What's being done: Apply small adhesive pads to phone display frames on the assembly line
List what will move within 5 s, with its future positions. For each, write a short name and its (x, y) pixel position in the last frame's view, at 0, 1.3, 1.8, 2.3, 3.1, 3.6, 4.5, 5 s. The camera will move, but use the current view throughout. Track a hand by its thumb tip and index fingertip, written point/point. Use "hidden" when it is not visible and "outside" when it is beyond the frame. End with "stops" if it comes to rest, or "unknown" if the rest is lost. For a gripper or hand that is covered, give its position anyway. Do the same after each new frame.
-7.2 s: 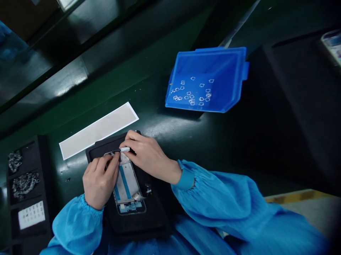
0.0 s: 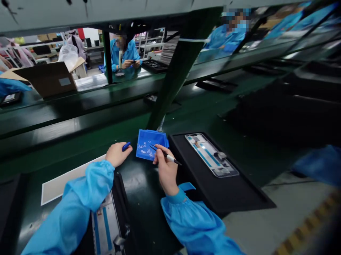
black tweezers with white wrap: (167, 157) (169, 153) (137, 158) (145, 166) (146, 168) (144, 168) (125, 148) (125, 150)
blue pen tool with cream tip: (126, 147) (123, 143) (106, 160) (125, 139) (126, 139) (139, 136) (100, 167) (100, 168)
left hand: (130, 149)/(129, 152) (129, 144)/(128, 147) (108, 161)/(112, 158) (128, 144)/(125, 142) (130, 141)/(128, 140) (145, 140)/(147, 139) (107, 166)/(115, 162) (106, 167)/(114, 163)
right hand: (158, 149)/(155, 147) (162, 147)/(161, 150) (127, 157)/(130, 159) (137, 164)/(138, 166) (137, 165)/(136, 167) (135, 165)/(135, 167) (116, 147)/(119, 150) (115, 150)/(121, 152)

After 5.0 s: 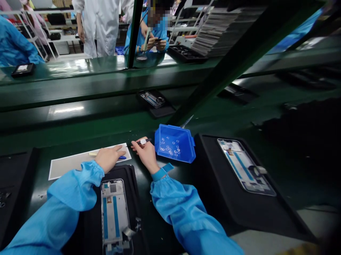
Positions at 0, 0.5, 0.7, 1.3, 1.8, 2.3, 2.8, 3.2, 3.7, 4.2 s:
black tweezers with white wrap: (142, 142) (142, 141) (146, 144) (139, 181) (139, 181) (139, 180) (142, 182) (137, 184) (151, 190) (156, 187)
blue pen tool with cream tip: (111, 156) (110, 157) (110, 156) (102, 175) (105, 176) (106, 177) (108, 178) (108, 177) (73, 232) (45, 144)
black tray with phone display frame: (116, 215) (116, 215) (116, 215) (116, 215) (116, 215) (116, 215) (116, 215) (116, 215) (116, 215) (78, 140)
left hand: (118, 156)/(126, 153) (117, 156)/(126, 154) (117, 156)/(126, 153) (112, 175)/(112, 176) (113, 177)/(112, 179) (113, 177)/(112, 179) (113, 177)/(111, 178) (113, 177)/(111, 178) (85, 227)/(83, 207) (58, 141)/(55, 136)
right hand: (131, 140)/(136, 143) (131, 140)/(136, 143) (135, 140)/(139, 144) (126, 176)/(132, 182) (126, 177)/(132, 183) (126, 176)/(132, 183) (129, 177)/(133, 185) (124, 180)/(128, 185) (142, 182)/(140, 184) (148, 174)/(140, 164)

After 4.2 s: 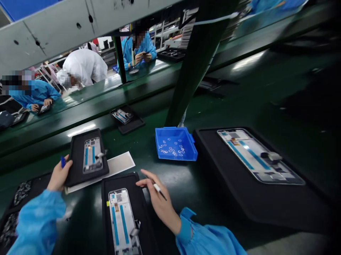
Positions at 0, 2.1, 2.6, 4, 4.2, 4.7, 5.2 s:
black tweezers with white wrap: (158, 190) hidden (256, 254) (89, 216) (89, 218) (88, 211) (95, 206)
blue pen tool with cream tip: (63, 164) (247, 210) outside (67, 226) (68, 226) (73, 218) outside
black tray with phone display frame: (88, 157) (66, 143) stops
black tray with phone display frame: (261, 170) (245, 158) (240, 150) stops
left hand: (72, 159)/(71, 156) (288, 224)/(229, 182) outside (79, 218)/(82, 209) (79, 218)/(83, 208) (75, 216)/(78, 207) outside
right hand: (148, 178)/(141, 170) outside/(334, 172) (192, 223)/(188, 199) (85, 219)/(75, 218) (86, 219)/(77, 221) (82, 220)/(76, 210) (85, 218)/(85, 202)

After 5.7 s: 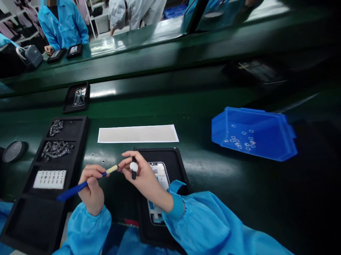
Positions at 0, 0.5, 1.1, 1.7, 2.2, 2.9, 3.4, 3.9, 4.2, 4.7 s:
black tweezers with white wrap: (134, 164) (140, 161) (142, 163) (147, 164) (146, 164) (149, 164) (151, 165) (182, 162) (285, 147) (175, 165)
blue pen tool with cream tip: (88, 183) (94, 171) (98, 187) (93, 178) (97, 184) (98, 179) (99, 180) (114, 167) (127, 164) (143, 162)
black tray with phone display frame: (161, 194) (161, 194) (161, 194) (161, 194) (161, 194) (161, 194) (161, 194) (161, 194) (161, 194) (173, 191)
left hand: (94, 175)/(102, 178) (103, 167)/(94, 167) (111, 176)/(102, 180) (104, 171)/(95, 175) (109, 174)/(99, 179) (109, 172)/(100, 175) (110, 174)/(101, 178) (116, 166)/(107, 161) (138, 164)/(129, 160) (151, 164)/(148, 157)
right hand: (122, 170)/(123, 157) (125, 162)/(129, 153) (128, 164)/(130, 153) (132, 163)/(135, 154) (130, 162)/(133, 153) (136, 165)/(137, 150) (138, 166)/(137, 150) (172, 158)/(177, 146) (269, 145)/(266, 132) (171, 166)/(164, 159)

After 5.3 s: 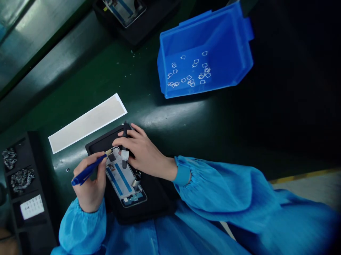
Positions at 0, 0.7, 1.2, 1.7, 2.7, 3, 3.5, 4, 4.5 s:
black tweezers with white wrap: (125, 149) (125, 149) (135, 150) (136, 153) (130, 155) (130, 153) (128, 157) (127, 155) (149, 144)
blue pen tool with cream tip: (92, 167) (96, 167) (75, 167) (82, 162) (103, 162) (107, 156) (112, 153) (112, 152) (107, 152)
left hand: (106, 159)/(100, 158) (107, 158)/(105, 157) (87, 161)/(84, 161) (84, 163)/(86, 157) (98, 162)/(108, 155) (105, 157)/(108, 151) (109, 153)/(112, 151) (110, 154)/(112, 152) (107, 157)/(104, 151)
right hand: (123, 150)/(113, 148) (122, 150)/(113, 148) (121, 148)/(109, 142) (122, 153)/(118, 150) (117, 159)/(120, 157) (118, 156)/(121, 155) (116, 159)/(118, 159) (117, 157)/(119, 158) (133, 143)/(134, 141)

